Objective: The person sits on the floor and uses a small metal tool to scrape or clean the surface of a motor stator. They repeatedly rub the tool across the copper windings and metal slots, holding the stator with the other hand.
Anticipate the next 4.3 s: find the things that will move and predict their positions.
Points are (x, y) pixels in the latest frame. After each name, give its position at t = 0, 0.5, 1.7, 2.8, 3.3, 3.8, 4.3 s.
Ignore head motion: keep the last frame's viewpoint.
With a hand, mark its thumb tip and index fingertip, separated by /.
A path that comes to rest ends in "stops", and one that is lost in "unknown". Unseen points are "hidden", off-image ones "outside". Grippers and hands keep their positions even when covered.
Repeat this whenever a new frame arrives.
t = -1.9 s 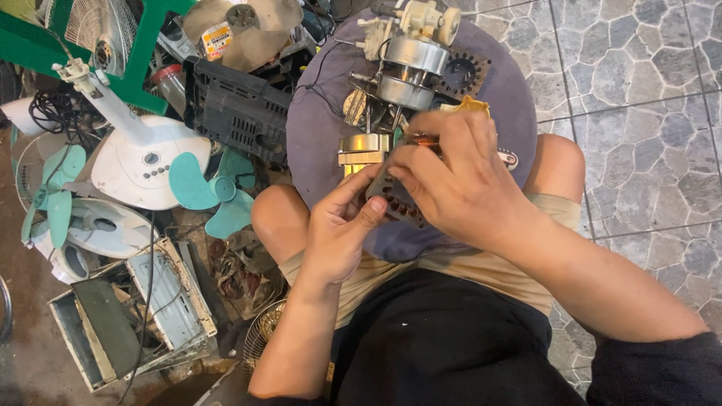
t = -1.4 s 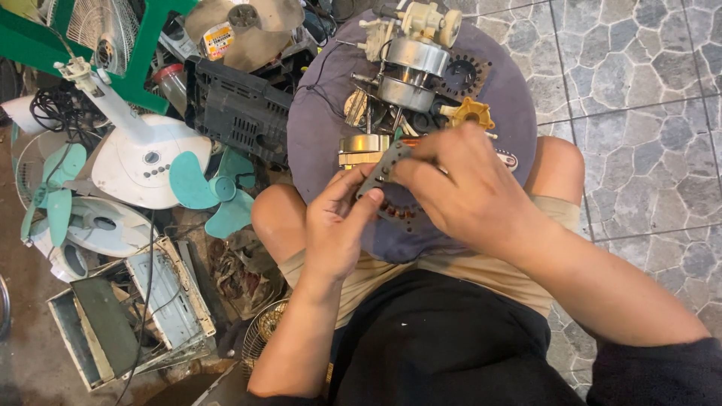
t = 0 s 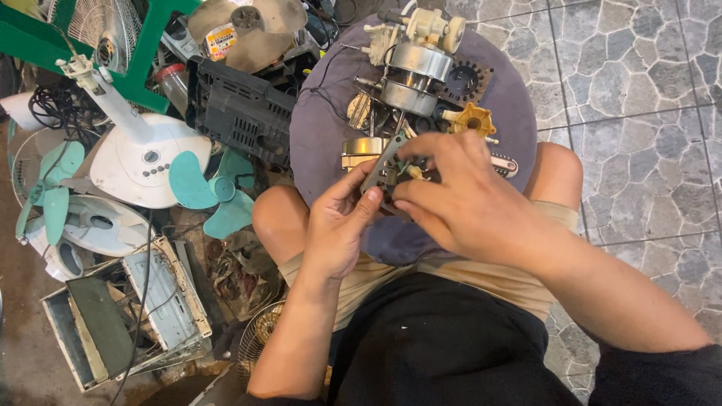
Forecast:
grey square motor stator with copper windings: (393, 178) (404, 195) (399, 181) (402, 195) (399, 197) (397, 190) (398, 182)
left hand: (377, 193)/(372, 162) (383, 202)/(385, 168) (371, 194)/(373, 161) (384, 203)/(384, 168) (384, 197)/(382, 169) (373, 195)/(370, 167) (374, 196)/(374, 162)
right hand: (399, 205)/(405, 195) (401, 165)/(405, 161) (405, 206)/(398, 194) (401, 171)/(403, 164) (398, 172)/(397, 166) (403, 221)/(396, 189) (399, 211)/(407, 201)

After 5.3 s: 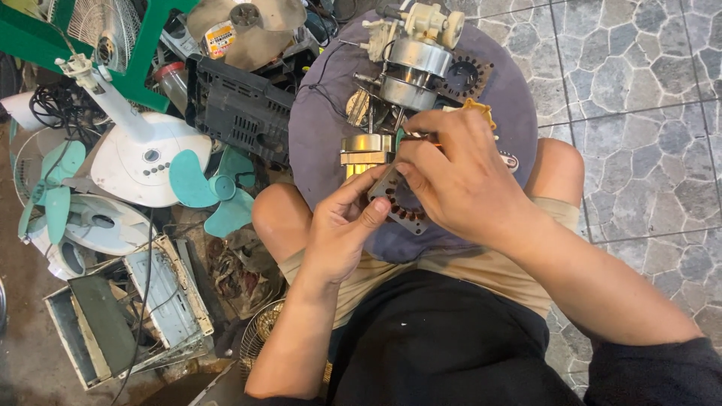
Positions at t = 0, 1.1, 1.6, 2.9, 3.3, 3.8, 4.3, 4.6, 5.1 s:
grey square motor stator with copper windings: (403, 195) (390, 184) (395, 176) (397, 190) (401, 186) (401, 187) (396, 183) (402, 195) (403, 198)
left hand: (385, 203)/(384, 166) (368, 188)/(368, 161) (373, 193)/(370, 160) (372, 192)/(371, 165) (372, 193)/(376, 161) (378, 197)/(379, 166) (378, 195)/(375, 163) (384, 198)/(383, 165) (384, 201)/(384, 168)
right hand: (401, 165)/(406, 154) (385, 231)/(390, 185) (397, 203)/(398, 180) (415, 188)/(402, 187) (411, 196)/(396, 190) (403, 196)/(412, 194) (396, 200)/(396, 195) (398, 174)/(399, 166) (398, 171)/(407, 162)

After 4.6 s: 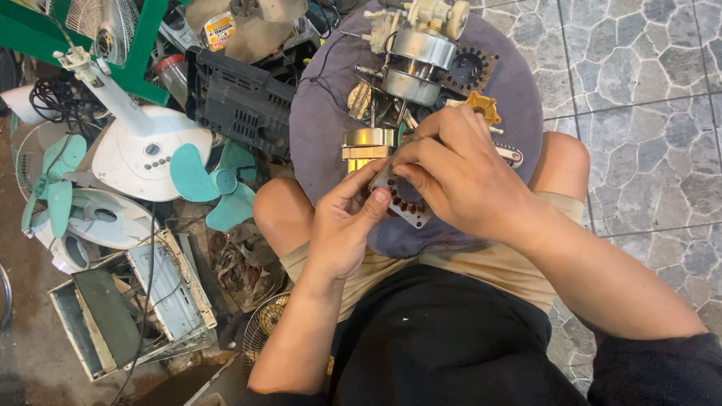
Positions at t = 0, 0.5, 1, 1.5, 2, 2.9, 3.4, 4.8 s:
grey square motor stator with copper windings: (404, 189) (405, 192) (401, 196) (401, 186) (397, 179) (399, 180) (405, 194) (414, 201)
left hand: (385, 193)/(384, 159) (385, 196)/(386, 161) (394, 200)/(388, 164) (381, 192)/(376, 159) (371, 189)/(374, 155) (384, 197)/(382, 160) (387, 200)/(388, 162) (398, 202)/(397, 170)
right hand: (399, 168)/(400, 160) (399, 165)/(409, 155) (391, 166)/(404, 164) (429, 178)/(407, 174) (402, 216)/(403, 189) (398, 190)/(397, 188) (400, 167)/(410, 159) (417, 192)/(415, 186)

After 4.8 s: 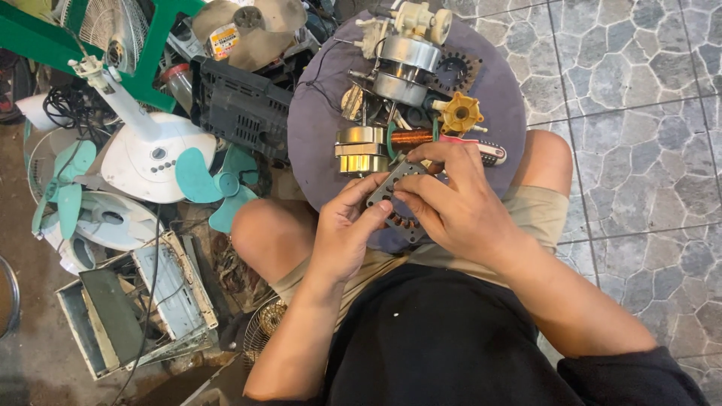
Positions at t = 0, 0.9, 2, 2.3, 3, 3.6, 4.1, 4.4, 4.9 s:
grey square motor stator with copper windings: (404, 202) (402, 200) (401, 202) (395, 191) (389, 187) (401, 183) (401, 180) (404, 199) (402, 193)
left hand: (388, 203)/(388, 173) (388, 203)/(383, 175) (390, 203)/(385, 175) (379, 199)/(374, 169) (370, 193)/(369, 164) (384, 197)/(382, 166) (389, 196)/(383, 165) stops
right hand: (404, 192)/(402, 186) (398, 191)/(398, 186) (397, 187)/(396, 182) (394, 195)/(390, 194) (402, 198)/(386, 188) (404, 195)/(406, 190) (399, 197)/(403, 192) (397, 181)/(400, 174) (397, 172)/(405, 167)

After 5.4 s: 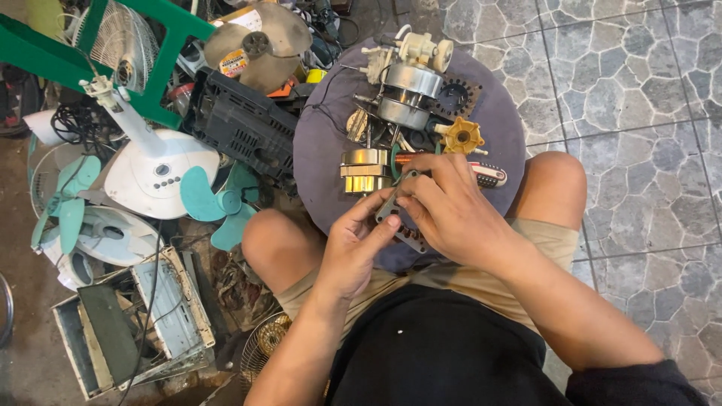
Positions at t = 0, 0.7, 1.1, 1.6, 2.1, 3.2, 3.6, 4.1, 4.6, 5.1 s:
grey square motor stator with copper windings: (410, 214) (411, 217) (410, 218) (409, 218) (407, 218) (407, 216) (401, 207) (397, 203) (405, 200) (406, 194)
left hand: (401, 219)/(395, 189) (405, 217)/(401, 190) (402, 217)/(397, 189) (398, 219)/(392, 192) (397, 222)/(394, 191) (398, 217)/(391, 189) (385, 213)/(380, 187) (380, 213)/(376, 185) (386, 214)/(385, 183) (386, 211)/(384, 178)
right hand: (403, 199)/(404, 193) (405, 199)/(410, 195) (403, 200)/(410, 197) (403, 203)/(408, 199) (397, 202)/(404, 197) (395, 199)/(401, 195) (400, 207)/(400, 206) (405, 217)/(391, 211) (414, 222)/(397, 208) (411, 216)/(394, 207)

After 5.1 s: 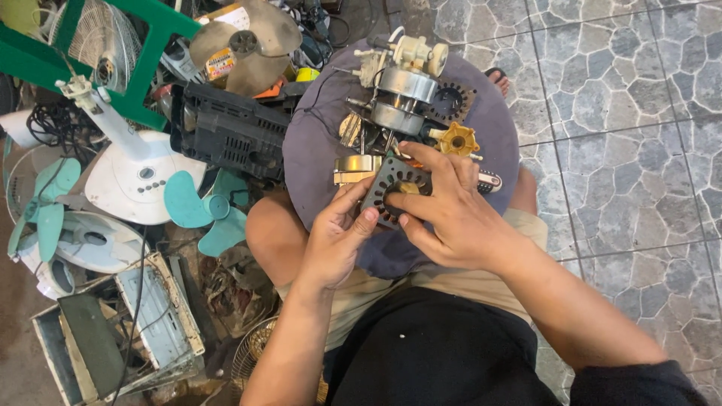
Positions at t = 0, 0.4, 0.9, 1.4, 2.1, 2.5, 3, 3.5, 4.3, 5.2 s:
grey square motor stator with copper windings: (398, 192) (402, 194) (395, 192) (399, 202) (394, 208) (389, 203) (392, 200) (389, 195) (396, 214) (388, 200)
right hand: (403, 214)/(386, 204) (404, 213)/(390, 206) (396, 208)/(396, 204) (391, 189)/(393, 185) (383, 191)/(385, 183) (400, 210)/(394, 206) (391, 227)/(385, 208) (394, 216)/(392, 213) (389, 192)/(388, 184) (390, 228)/(382, 209)

